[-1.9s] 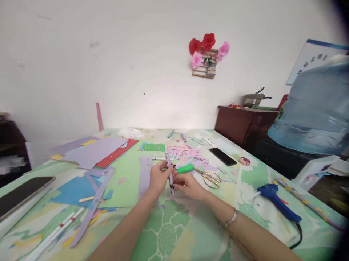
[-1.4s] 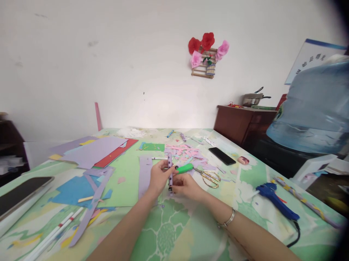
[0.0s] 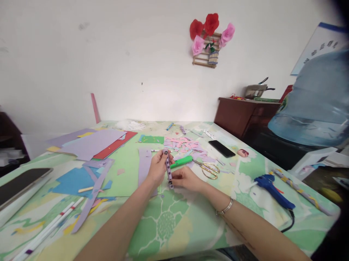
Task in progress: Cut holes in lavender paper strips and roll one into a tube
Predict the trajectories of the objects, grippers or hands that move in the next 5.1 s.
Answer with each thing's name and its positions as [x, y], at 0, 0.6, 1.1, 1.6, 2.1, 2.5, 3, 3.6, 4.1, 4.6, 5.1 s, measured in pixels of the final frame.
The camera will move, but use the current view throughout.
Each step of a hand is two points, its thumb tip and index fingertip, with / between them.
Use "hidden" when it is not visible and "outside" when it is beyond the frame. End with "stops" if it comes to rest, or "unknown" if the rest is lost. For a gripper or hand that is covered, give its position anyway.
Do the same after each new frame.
lavender paper tube with dark dots: [168, 170] [170, 168] [173, 164] [173, 162] [173, 161] [173, 161] [174, 161] [179, 165] [181, 168] [183, 168] [182, 165]
left hand: [170, 152]/[170, 153] [174, 157]/[174, 151] [178, 159]/[174, 151] [178, 158]/[175, 156] [178, 158]/[176, 155] [178, 160]/[176, 157] [177, 160]/[176, 157] [183, 165]/[183, 159] [185, 168]/[184, 162] [184, 169]/[186, 163] [181, 167]/[183, 166]
right hand: [170, 183]/[176, 186] [170, 183]/[172, 184] [172, 179]/[175, 180] [174, 177]/[178, 178] [175, 170]/[178, 175] [175, 170]/[178, 174] [175, 171]/[178, 174] [183, 163]/[180, 156] [181, 161]/[178, 160] [181, 162]/[183, 161] [181, 163]/[183, 161]

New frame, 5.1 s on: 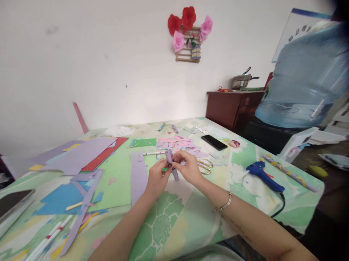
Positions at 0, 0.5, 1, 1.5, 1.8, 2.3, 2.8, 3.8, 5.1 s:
lavender paper tube with dark dots: [172, 165] [171, 164] [172, 165] [172, 165] [173, 164] [173, 163] [172, 173] [175, 172] [175, 169]
left hand: [172, 167]/[174, 165] [171, 166]/[174, 164] [172, 166]/[174, 164] [170, 167]/[174, 162] [170, 167]/[175, 163] [170, 167]/[174, 167] [170, 171]/[171, 174] [170, 172]/[174, 174] [167, 173]/[168, 176]
right hand: [171, 163]/[173, 161] [170, 162]/[168, 160] [172, 162]/[168, 161] [171, 164]/[169, 161] [171, 165]/[174, 163] [177, 165]/[174, 168] [175, 173]/[174, 174] [183, 172]/[179, 174] [187, 171]/[182, 173]

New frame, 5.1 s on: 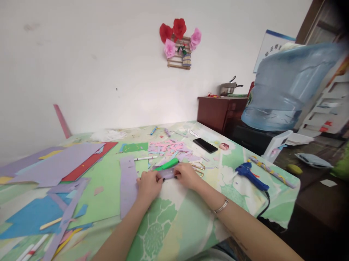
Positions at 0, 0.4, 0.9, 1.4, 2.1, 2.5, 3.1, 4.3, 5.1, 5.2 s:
lavender paper tube with dark dots: [167, 174] [166, 173] [168, 173] [160, 163] [159, 169] [158, 170] [159, 171] [170, 173] [172, 173] [172, 174]
left hand: [159, 179]/[160, 181] [163, 177]/[164, 179] [162, 177]/[160, 182] [167, 169]/[165, 165] [165, 167]/[162, 168] [164, 167]/[162, 169] [165, 169]/[161, 170] [171, 177]/[173, 177] [176, 175]/[175, 181] [176, 175]/[176, 181]
right hand: [179, 176]/[175, 177] [172, 177]/[169, 178] [181, 174]/[176, 176] [166, 170]/[169, 172] [164, 176]/[162, 174] [165, 176]/[160, 176] [165, 179]/[159, 179] [170, 168]/[173, 164] [172, 168]/[176, 162] [173, 168]/[177, 162]

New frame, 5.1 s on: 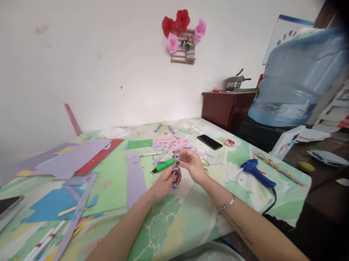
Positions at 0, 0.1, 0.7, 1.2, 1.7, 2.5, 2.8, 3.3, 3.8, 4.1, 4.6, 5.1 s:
left hand: [180, 171]/[179, 177] [180, 171]/[180, 176] [182, 174]/[182, 176] [183, 174]/[182, 177] [184, 175]/[182, 178] [182, 173]/[182, 178] [183, 173]/[180, 177] [183, 173]/[180, 178] [184, 175]/[181, 180] [183, 173]/[180, 178] [184, 179]/[187, 173] [183, 175]/[187, 172]
right hand: [176, 163]/[180, 158] [177, 163]/[181, 158] [177, 162]/[177, 149] [178, 162]/[178, 149] [178, 161]/[178, 150] [181, 156]/[180, 153] [178, 164]/[177, 158] [176, 167]/[177, 162] [181, 157]/[178, 155] [177, 164]/[176, 159] [179, 161]/[177, 158] [179, 160]/[178, 157]

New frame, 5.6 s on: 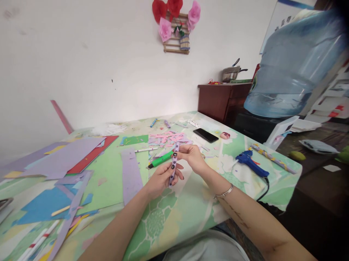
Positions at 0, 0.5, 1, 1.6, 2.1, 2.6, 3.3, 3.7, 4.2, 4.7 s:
lavender paper tube with dark dots: [173, 164] [173, 164] [172, 164] [173, 164] [174, 165] [174, 163] [175, 163] [177, 160] [179, 154] [178, 152]
left hand: [176, 165]/[181, 168] [178, 165]/[181, 168] [177, 165]/[178, 170] [178, 166]/[179, 170] [179, 168]/[180, 172] [176, 169]/[181, 164] [177, 175]/[181, 170] [177, 179]/[180, 168] [172, 165]/[174, 163] [170, 162]/[171, 167]
right hand: [174, 155]/[173, 152] [173, 155]/[173, 152] [171, 163]/[170, 155] [174, 152]/[172, 155] [176, 148]/[174, 154] [174, 153]/[174, 154] [175, 152]/[175, 151] [179, 146]/[179, 147] [184, 142]/[186, 144] [185, 141]/[186, 144]

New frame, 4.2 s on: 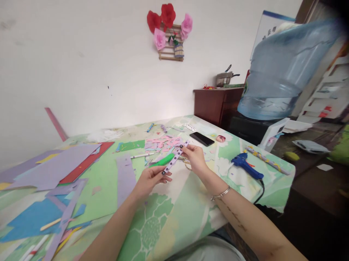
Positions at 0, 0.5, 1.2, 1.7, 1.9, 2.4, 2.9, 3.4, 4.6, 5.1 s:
lavender paper tube with dark dots: [174, 159] [174, 157] [172, 159] [170, 161] [170, 160] [167, 163] [164, 165] [164, 169] stops
left hand: [168, 171]/[170, 168] [166, 168]/[167, 173] [165, 168]/[168, 164] [167, 168]/[168, 173] [166, 169]/[168, 170] [167, 169]/[167, 162] stops
right hand: [179, 147]/[181, 149] [180, 146]/[181, 149] [174, 151]/[178, 156] [171, 153]/[176, 158] [172, 153]/[177, 158] [167, 156]/[173, 163] [165, 159]/[165, 163] [167, 161]/[166, 157] unknown

